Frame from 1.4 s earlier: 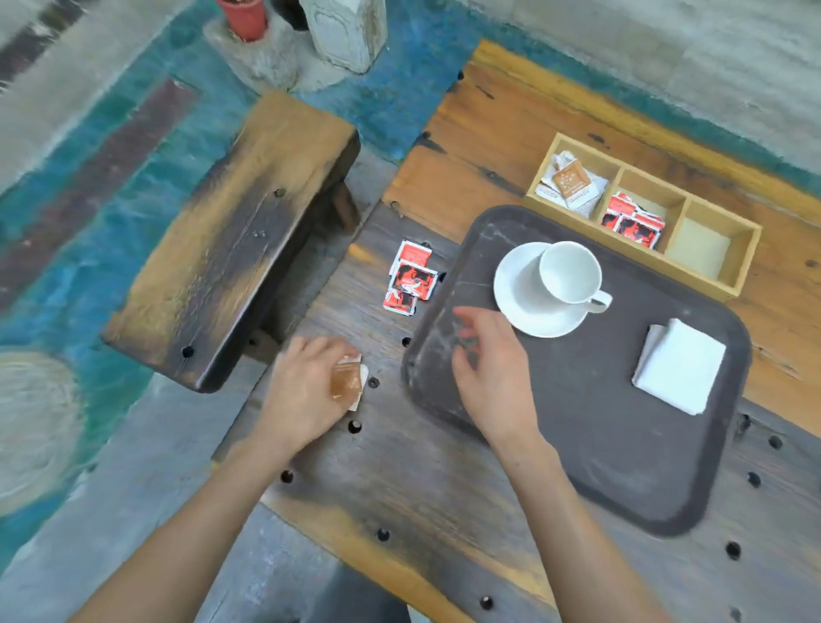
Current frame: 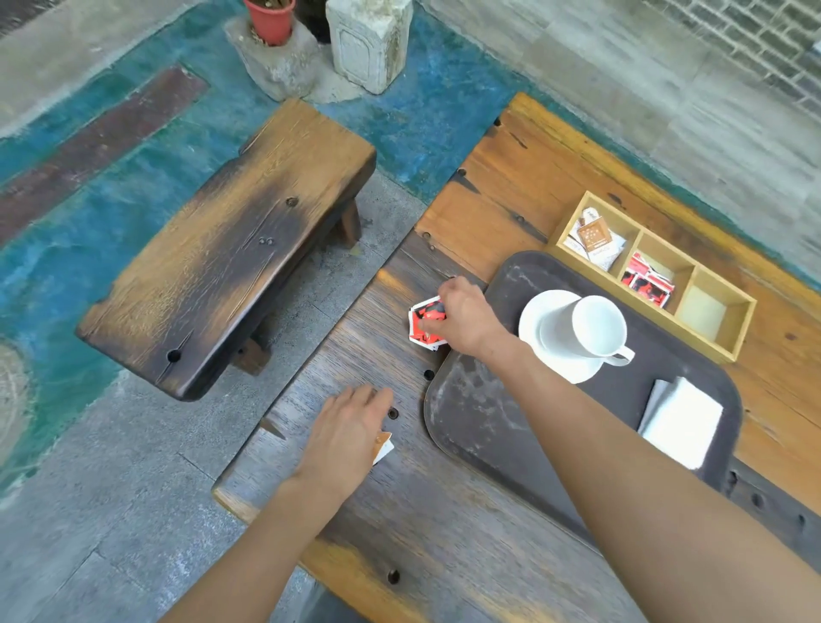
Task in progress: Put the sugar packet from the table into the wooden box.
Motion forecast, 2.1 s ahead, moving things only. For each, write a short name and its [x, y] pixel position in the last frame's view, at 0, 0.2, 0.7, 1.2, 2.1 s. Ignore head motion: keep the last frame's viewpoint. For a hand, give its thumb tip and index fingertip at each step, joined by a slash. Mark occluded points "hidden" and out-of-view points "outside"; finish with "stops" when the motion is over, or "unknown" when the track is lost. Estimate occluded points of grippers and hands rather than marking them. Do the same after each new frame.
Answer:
brown and white sugar packets: [380, 447] [378, 448] [365, 411] [496, 303] [621, 245]
red and white packets: [428, 324] [418, 329] [430, 328] [621, 276] [691, 279]
left hand: [366, 432]/[385, 411] [363, 436]/[376, 422] [367, 418]/[364, 398] [502, 300]/[490, 284] [595, 240]/[593, 229]
right hand: [419, 323]/[441, 319] [421, 328]/[433, 304] [429, 327]/[439, 320] [608, 276]/[603, 267] [702, 289]/[687, 287]

